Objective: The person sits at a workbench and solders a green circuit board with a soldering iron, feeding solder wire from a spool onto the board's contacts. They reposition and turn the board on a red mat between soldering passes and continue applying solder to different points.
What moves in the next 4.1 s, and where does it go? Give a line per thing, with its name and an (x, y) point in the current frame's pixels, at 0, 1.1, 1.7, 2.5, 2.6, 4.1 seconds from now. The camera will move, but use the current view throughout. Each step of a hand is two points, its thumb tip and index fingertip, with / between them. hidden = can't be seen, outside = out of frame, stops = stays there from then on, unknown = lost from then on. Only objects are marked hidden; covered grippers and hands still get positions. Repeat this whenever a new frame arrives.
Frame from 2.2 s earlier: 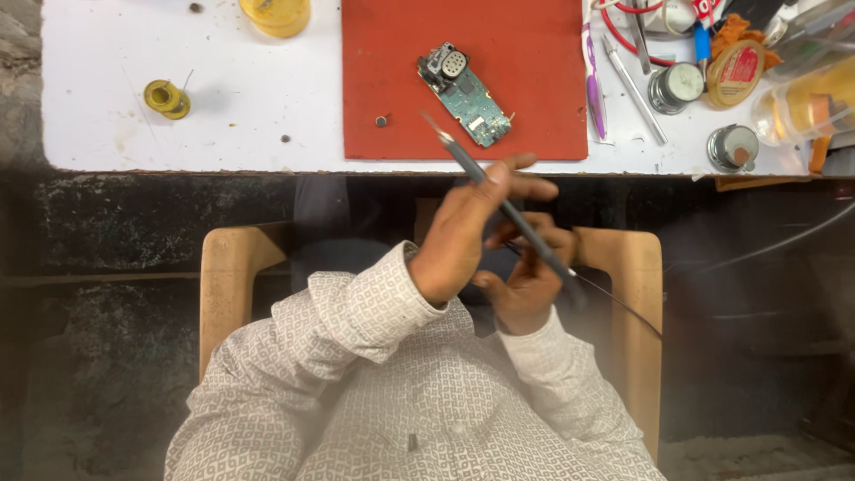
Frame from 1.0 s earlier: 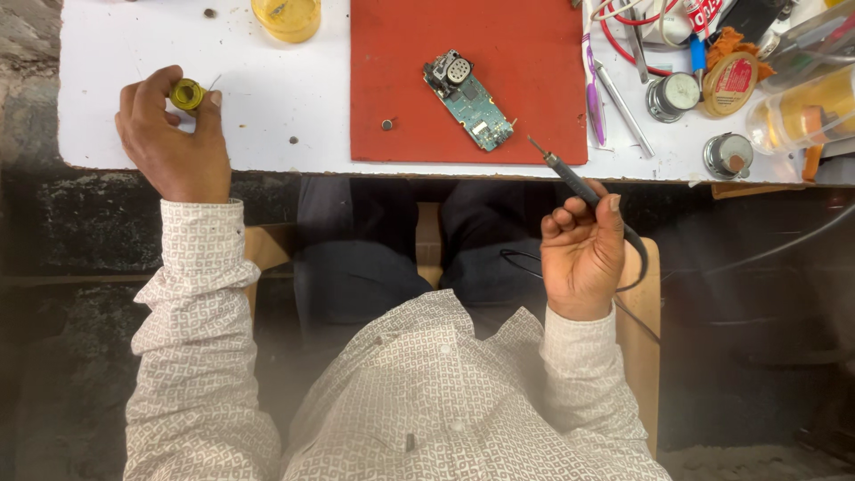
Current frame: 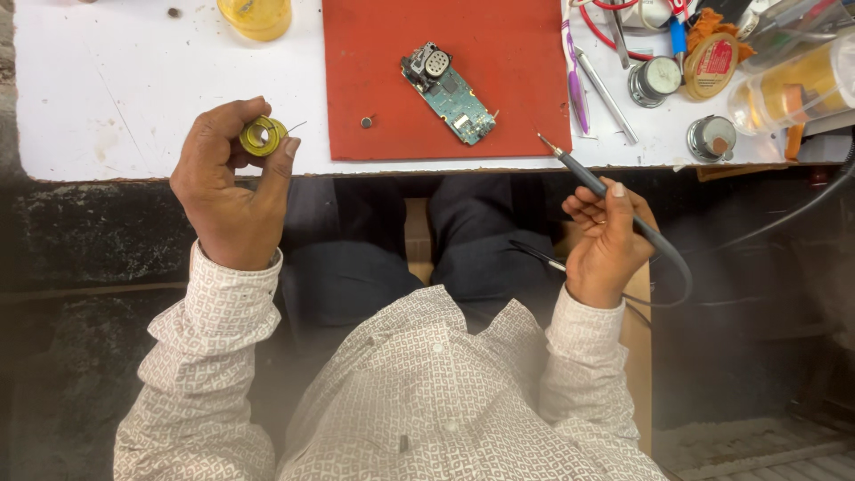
grey soldering iron: (608, 198) (535, 218) (531, 220) (529, 222) (529, 223) (581, 199)
yellow solder wire spool: (263, 135) (402, 199) (403, 196) (403, 195) (403, 195) (204, 74)
left hand: (293, 139)/(263, 116) (429, 212)/(419, 170) (431, 210)/(420, 169) (426, 209)/(419, 167) (426, 209)/(419, 167) (243, 83)/(190, 42)
right hand: (620, 186)/(606, 183) (564, 218)/(539, 213) (559, 220)/(533, 213) unknown

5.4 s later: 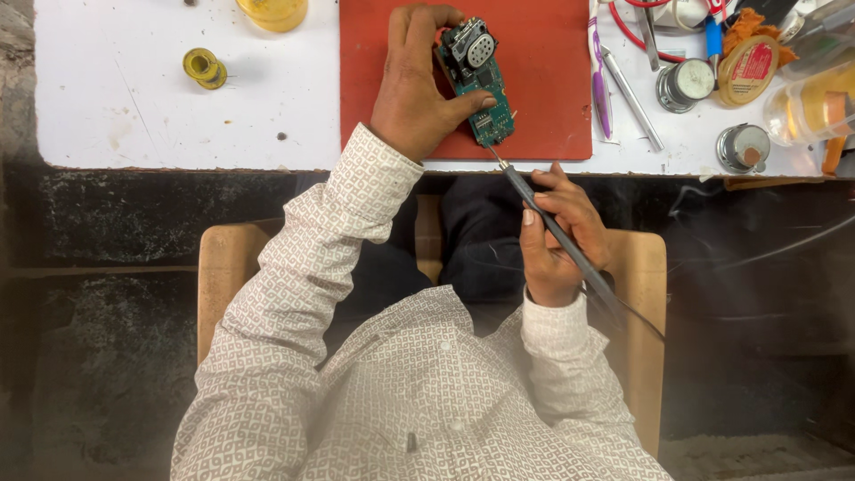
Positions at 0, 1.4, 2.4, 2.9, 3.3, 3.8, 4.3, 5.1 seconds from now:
grey soldering iron: (548, 222) (541, 220) (540, 220) (541, 221) (538, 222) (534, 220) (536, 220) (568, 220)
left hand: (490, 100)/(459, 22) (492, 96)/(478, 18) (490, 94)/(478, 26) (489, 94)/(477, 27) (488, 93)/(479, 28) (488, 93)/(478, 27) (488, 93)/(478, 27) (479, 95)/(466, 43)
right hand: (528, 205)/(541, 198) (522, 198)/(531, 193) (520, 200)/(529, 195) (520, 201)/(529, 195) (519, 201)/(527, 195) (516, 202)/(524, 195) (518, 201)/(526, 194) (550, 202)/(560, 195)

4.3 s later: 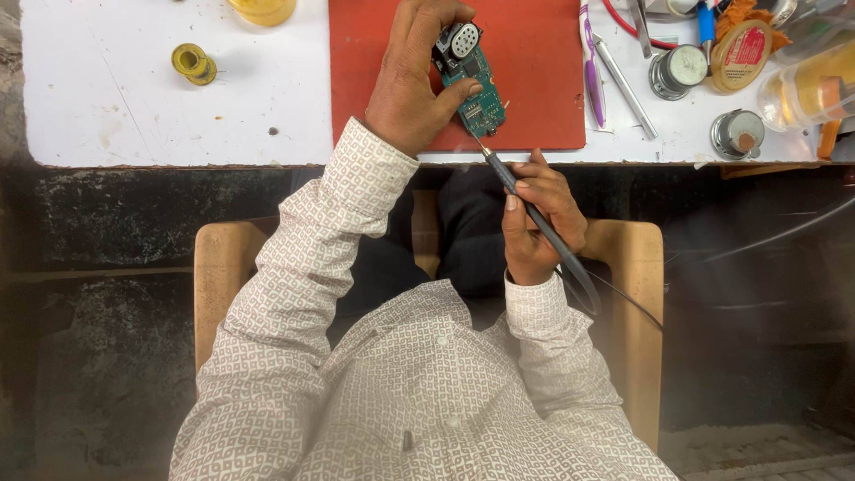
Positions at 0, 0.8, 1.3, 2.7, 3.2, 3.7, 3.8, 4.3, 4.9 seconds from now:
grey soldering iron: (532, 211) (563, 211) (572, 213) (555, 208) (551, 204) (537, 211) (550, 208) (531, 137) (675, 92)
left hand: (481, 85)/(469, 18) (472, 87)/(458, 35) (461, 126)/(451, 115) (464, 110)/(474, 16) (457, 114)/(460, 60) (456, 110)/(459, 65) (456, 110)/(460, 67) (453, 110)/(454, 65) (453, 110)/(454, 62)
right hand: (513, 193)/(521, 185) (545, 193)/(555, 186) (559, 199)/(571, 193) (532, 189)/(538, 180) (529, 184)/(536, 178) (519, 194)/(527, 185) (530, 192)/(539, 183) (502, 136)/(517, 123) (660, 77)/(673, 55)

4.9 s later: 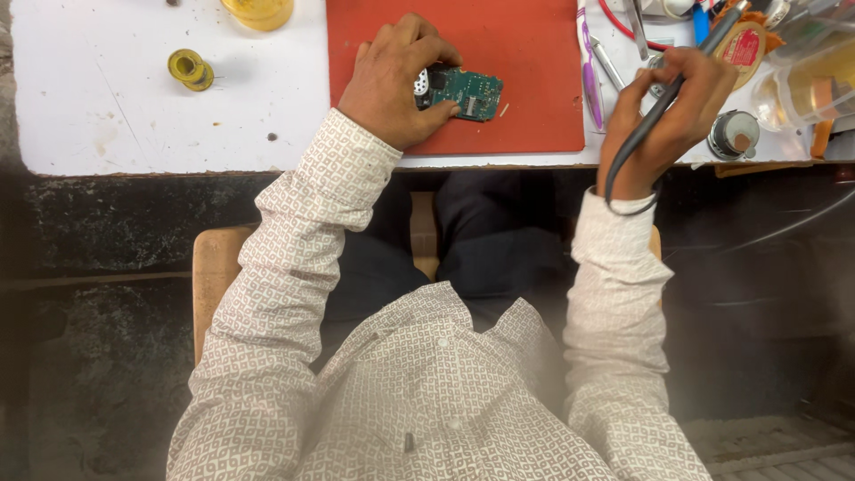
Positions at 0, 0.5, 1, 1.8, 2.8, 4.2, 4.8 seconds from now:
grey soldering iron: (671, 94) (553, 192) (547, 204) stops
right hand: (656, 78)/(668, 57) (537, 179)/(546, 159) (524, 179)/(529, 167) (520, 174)/(526, 163) stops

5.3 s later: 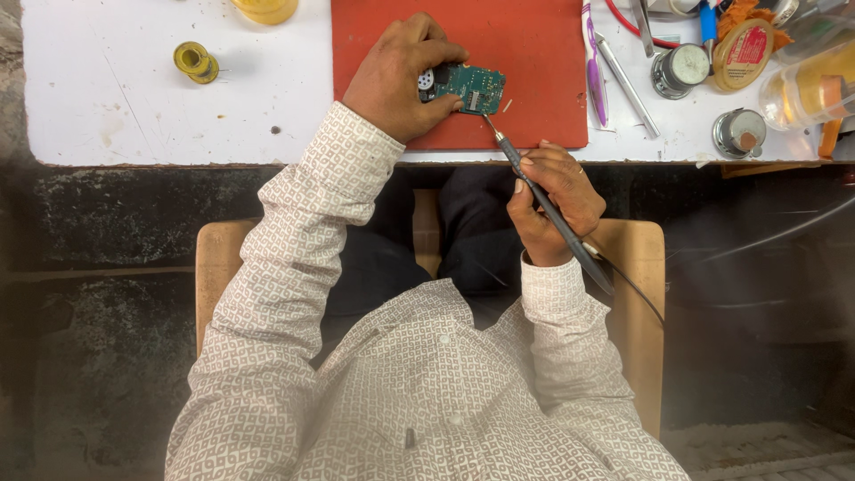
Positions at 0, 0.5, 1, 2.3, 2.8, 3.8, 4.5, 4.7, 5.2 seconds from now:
left hand: (455, 102)/(460, 57) (454, 97)/(459, 53) (408, 39)/(437, 22) (433, 95)/(441, 42) (432, 103)/(446, 58) (433, 101)/(444, 58) (448, 108)/(454, 48) (448, 109)/(456, 52) (446, 111)/(455, 55)

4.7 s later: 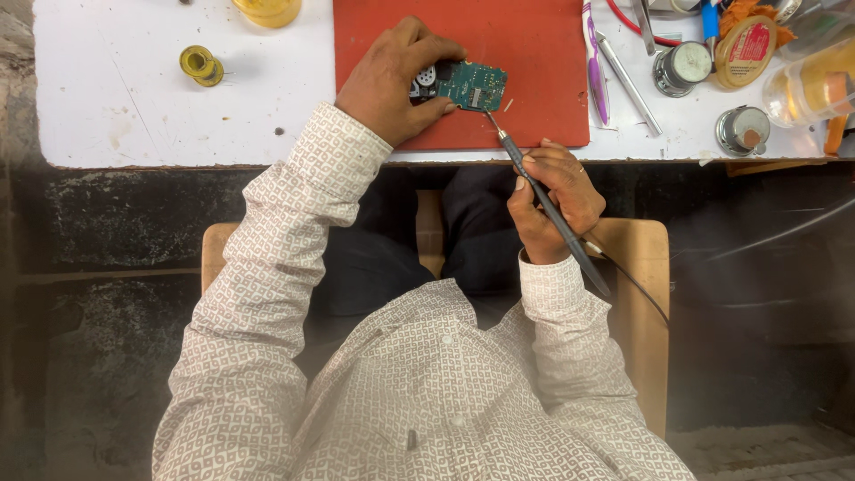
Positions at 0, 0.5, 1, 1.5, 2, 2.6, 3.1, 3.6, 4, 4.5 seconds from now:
grey soldering iron: (542, 196) (541, 195) (541, 195) (536, 196) (537, 196) (538, 195) (539, 196) (539, 196) (566, 172) (564, 162)
right hand: (522, 171)/(527, 161) (522, 171)/(526, 161) (522, 171)/(528, 161) (517, 173)/(523, 160) (516, 173)/(522, 162) (516, 171)/(523, 160) (518, 173)/(523, 162) (519, 172)/(524, 162) (547, 151)/(555, 136) (544, 141)/(551, 128)

